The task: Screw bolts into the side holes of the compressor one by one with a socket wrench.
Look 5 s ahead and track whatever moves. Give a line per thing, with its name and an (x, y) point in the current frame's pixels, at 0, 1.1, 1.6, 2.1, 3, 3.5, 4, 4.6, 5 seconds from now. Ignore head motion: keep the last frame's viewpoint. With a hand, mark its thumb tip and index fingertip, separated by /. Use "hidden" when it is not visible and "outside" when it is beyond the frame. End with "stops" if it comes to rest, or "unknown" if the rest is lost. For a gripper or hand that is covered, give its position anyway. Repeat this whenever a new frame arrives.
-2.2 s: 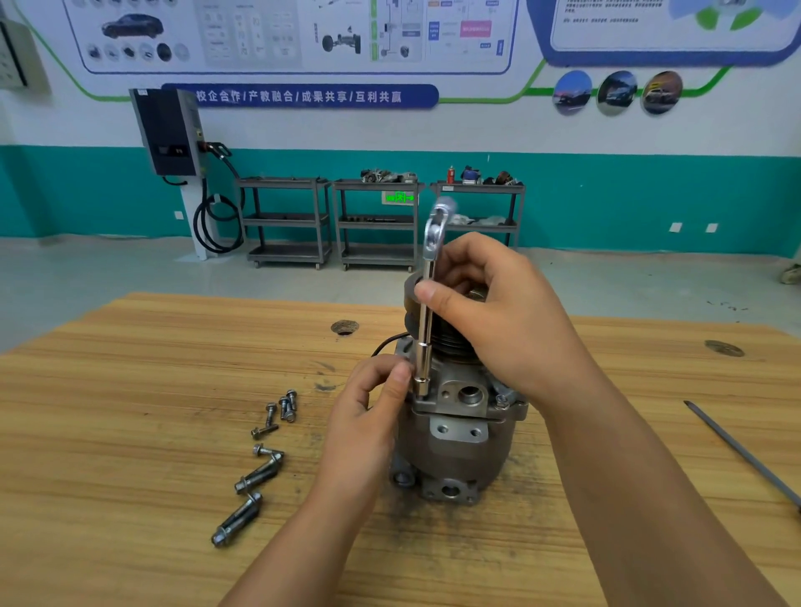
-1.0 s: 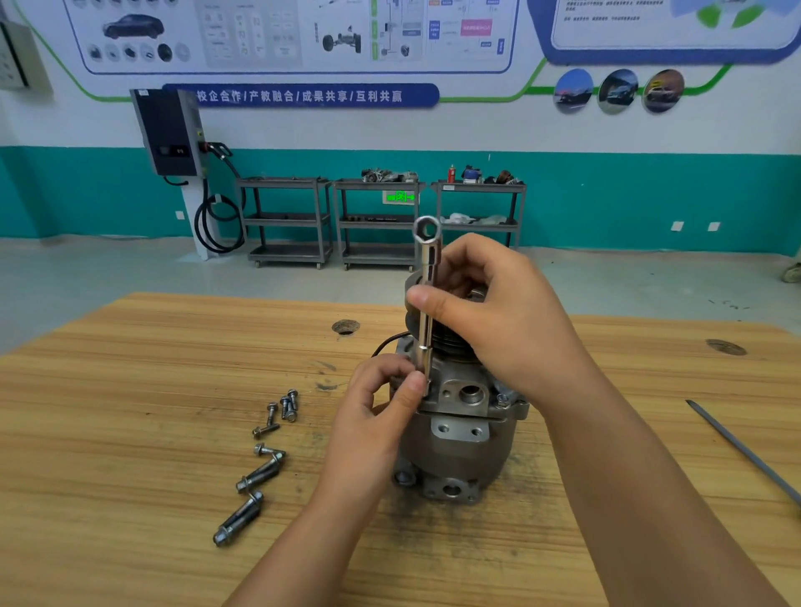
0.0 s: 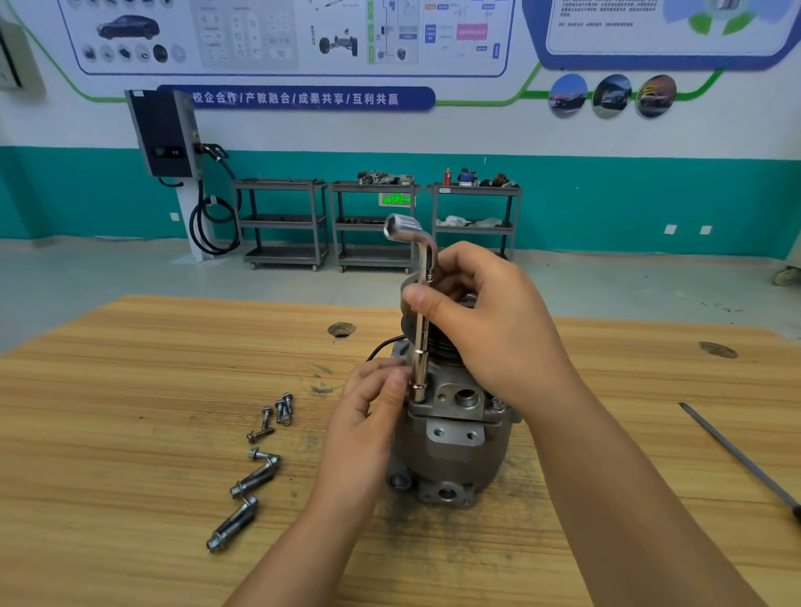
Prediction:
chrome L-shaped socket wrench: (423, 307) (423, 313) (418, 306) (419, 311) (418, 306) (427, 307) (418, 360) (428, 307) (422, 308)
left hand: (404, 372)/(427, 367) (411, 376)/(423, 381) (405, 375)/(429, 378) (412, 381)/(424, 377) (406, 378)/(431, 381) (390, 371)/(429, 378) (448, 410)/(430, 385) (444, 406)/(433, 388) (439, 406)/(430, 387)
right hand: (397, 287)/(412, 284) (399, 288)/(400, 278) (410, 284)/(403, 270) (416, 289)/(403, 271) (358, 218)/(387, 244) (386, 205)/(364, 231) (421, 196)/(411, 233) (427, 230)/(403, 205) (407, 247)/(406, 231)

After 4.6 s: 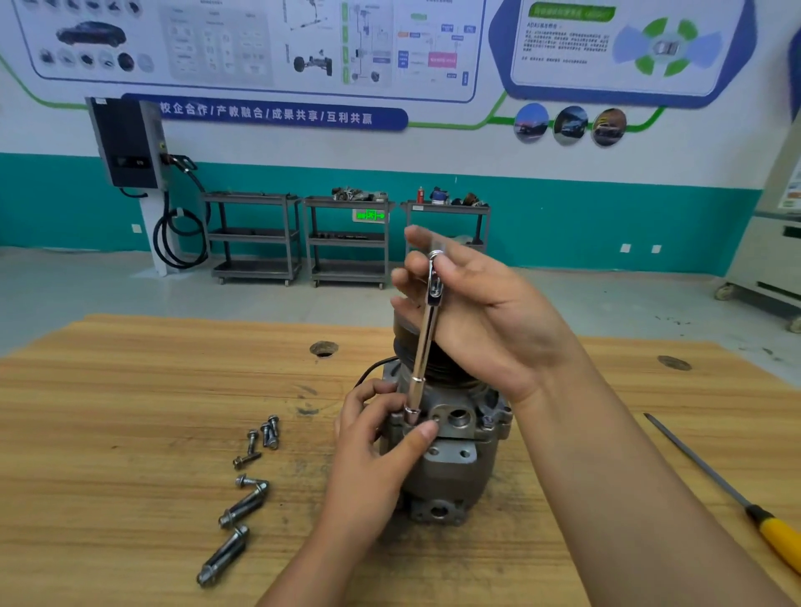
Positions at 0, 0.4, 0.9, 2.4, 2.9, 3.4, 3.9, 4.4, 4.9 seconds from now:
chrome L-shaped socket wrench: (427, 333) (421, 335) (417, 337) (523, 324) (506, 331) (515, 334) (504, 335) (494, 336) (470, 318)
metal compressor with pulley: (448, 414) (448, 414) (447, 413) (449, 396) stops
short steel bolt: (247, 459) (247, 459) (247, 459) (247, 459) (285, 441) (333, 419) (394, 390) (412, 403) (415, 404)
left hand: (439, 426)/(427, 408) (434, 427)/(423, 407) (436, 422)/(423, 407) (383, 417)/(365, 374) (234, 437)/(251, 404) (229, 463)/(230, 469) (389, 389)/(392, 383) (409, 407)/(412, 383) (415, 404)/(419, 382)
right hand: (425, 261)/(403, 238) (409, 278)/(405, 262) (382, 276)/(457, 287) (573, 237)/(545, 247) (545, 246)/(521, 253) (544, 252)/(523, 260) (534, 254)/(513, 261) (530, 256)/(506, 258) (524, 250)/(503, 244)

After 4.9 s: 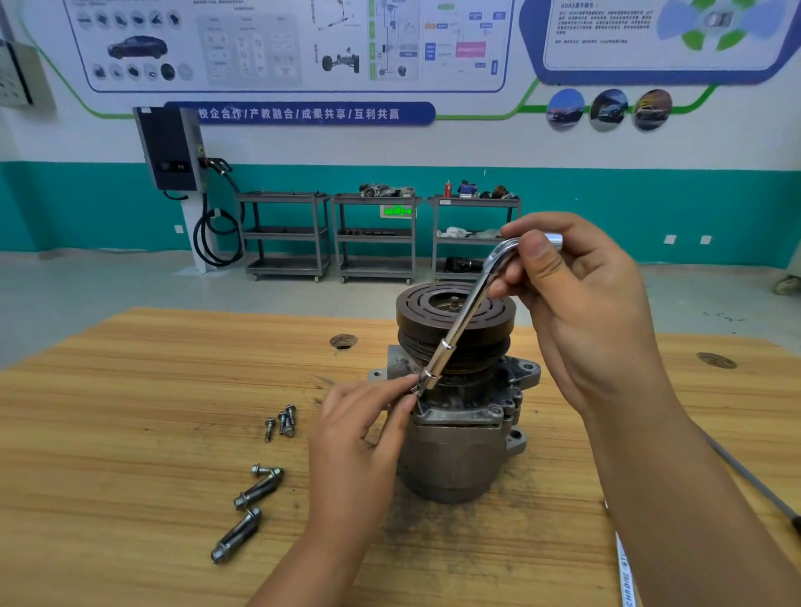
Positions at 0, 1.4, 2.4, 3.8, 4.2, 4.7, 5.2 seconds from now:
chrome L-shaped socket wrench: (469, 307) (444, 314) (443, 314) (429, 313) stops
left hand: (418, 396)/(421, 373) (421, 407)/(425, 381) (420, 410)/(421, 382) (422, 384)/(422, 379) (412, 378)/(429, 377) stops
right hand: (524, 234)/(503, 229) (474, 253)/(464, 236) (468, 249)/(460, 233) (391, 301)/(399, 302) (409, 306)/(412, 294) (410, 309)/(410, 300) (405, 308)/(408, 303)

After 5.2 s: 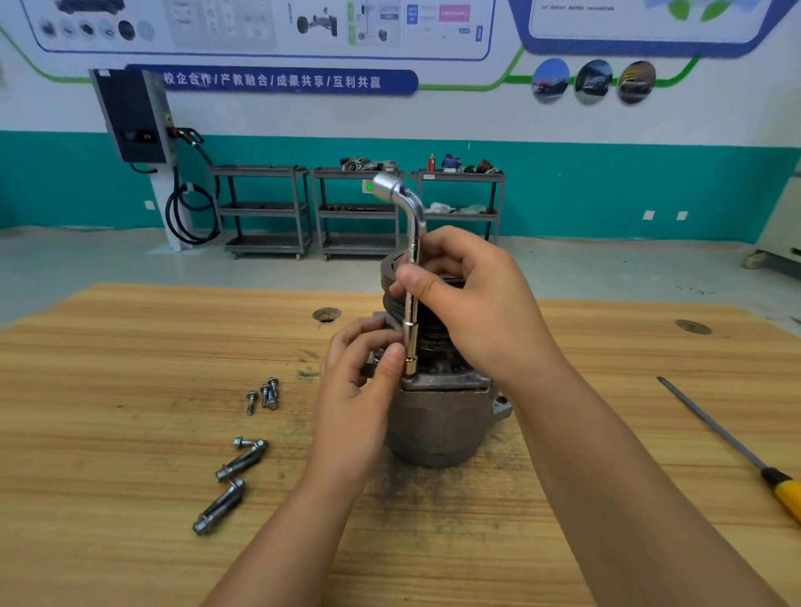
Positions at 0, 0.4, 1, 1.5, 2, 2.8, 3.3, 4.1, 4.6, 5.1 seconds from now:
left hand: (402, 346)/(411, 340) (394, 345)/(416, 339) (402, 345)/(412, 340) (402, 344)/(412, 342) (408, 340)/(410, 342) (401, 349)/(416, 350) (399, 348)/(414, 346) (405, 350)/(415, 352) (414, 351)/(409, 351) (417, 352)/(410, 353)

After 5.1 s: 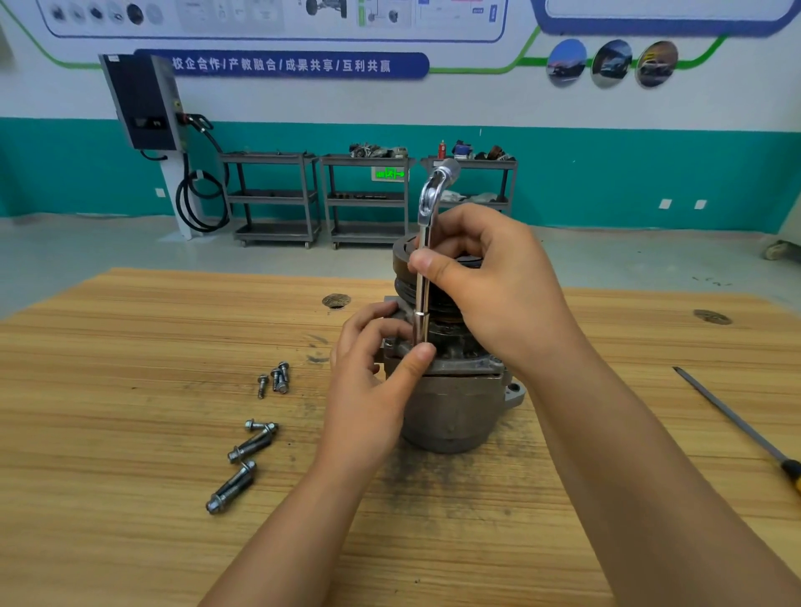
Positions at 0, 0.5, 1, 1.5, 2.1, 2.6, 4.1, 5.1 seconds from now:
chrome L-shaped socket wrench: (423, 260) (422, 261) (421, 270) (420, 267) (421, 275) (445, 216) (513, 247) (538, 238)
short steel bolt: (257, 426) (257, 426) (257, 426) (257, 426) (257, 426) (257, 426) (366, 333) (500, 333)
left hand: (430, 337)/(423, 337) (421, 340)/(429, 332) (420, 337)/(437, 333) (417, 338)/(438, 336) (404, 329)/(437, 334) (386, 324)/(419, 322) (363, 332)/(383, 325) (481, 346)/(502, 336)
right hand: (407, 250)/(411, 236) (422, 189)/(417, 139) (403, 178)/(423, 177) (446, 163)/(391, 195) (363, 174)/(408, 213) (426, 163)/(425, 189) (530, 182)/(501, 217) (528, 177)/(517, 214)

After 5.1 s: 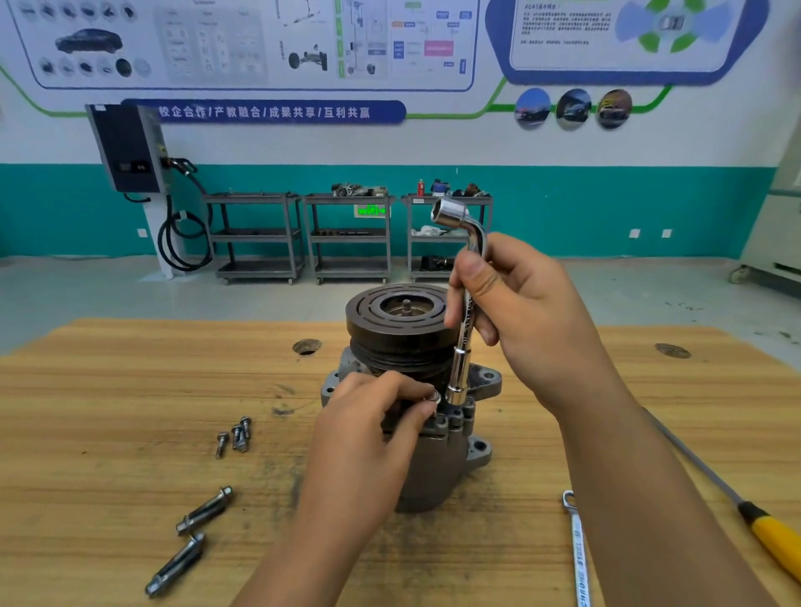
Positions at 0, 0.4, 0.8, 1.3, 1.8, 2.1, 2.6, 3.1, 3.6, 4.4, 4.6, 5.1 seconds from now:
chrome L-shaped socket wrench: (468, 303) (467, 304) (469, 302) (448, 318) (450, 320) (447, 320) (450, 317) (445, 324) (454, 325) (455, 323) (440, 323) (446, 323)
short steel bolt: (434, 398) (436, 402) (446, 412) (442, 423) (434, 435) (435, 432) (434, 434) stops
left hand: (430, 402)/(444, 395) (430, 404)/(436, 390) (439, 414)/(439, 394) (449, 414)/(448, 395) (393, 392)/(395, 389) (408, 402)/(378, 371) (448, 439)/(373, 361) stops
right hand: (455, 247)/(448, 280) (450, 251)/(446, 282) (454, 250)/(451, 275) (437, 277)/(425, 292) (424, 303)/(433, 291) (432, 304)/(417, 307) (441, 300)/(423, 291) (441, 294)/(428, 281) (434, 295)/(426, 297) (426, 307)/(444, 302) (434, 307)/(419, 300) (441, 312)/(420, 311)

